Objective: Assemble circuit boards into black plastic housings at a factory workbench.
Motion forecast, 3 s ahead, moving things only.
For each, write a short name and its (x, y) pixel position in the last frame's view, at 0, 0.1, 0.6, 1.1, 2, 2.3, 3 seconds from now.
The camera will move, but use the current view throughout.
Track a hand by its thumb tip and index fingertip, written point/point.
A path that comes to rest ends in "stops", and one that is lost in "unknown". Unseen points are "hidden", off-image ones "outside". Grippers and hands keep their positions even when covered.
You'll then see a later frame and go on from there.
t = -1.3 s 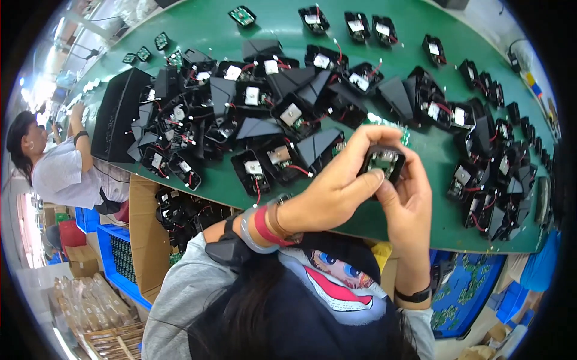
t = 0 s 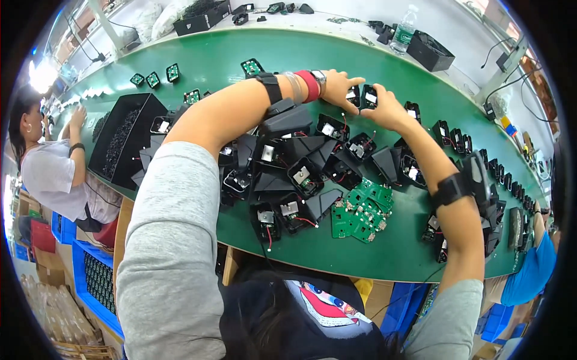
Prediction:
open black plastic housing: (353, 95) (349, 96) (304, 50) hidden hidden hidden hidden
open black plastic housing: (412, 112) (412, 112) (412, 112) (367, 91) hidden hidden hidden
left hand: (352, 115)/(360, 80) (352, 113)/(359, 84) (308, 70)/(310, 38) (337, 94)/(351, 80) (215, 284)/(196, 271) (214, 297)/(197, 273) (367, 248)/(366, 243)
right hand: (364, 112)/(373, 88) (361, 112)/(371, 87) (384, 112)/(396, 88) (359, 100)/(372, 84) (209, 271)/(194, 255) (220, 274)/(211, 265) (435, 119)/(444, 108)

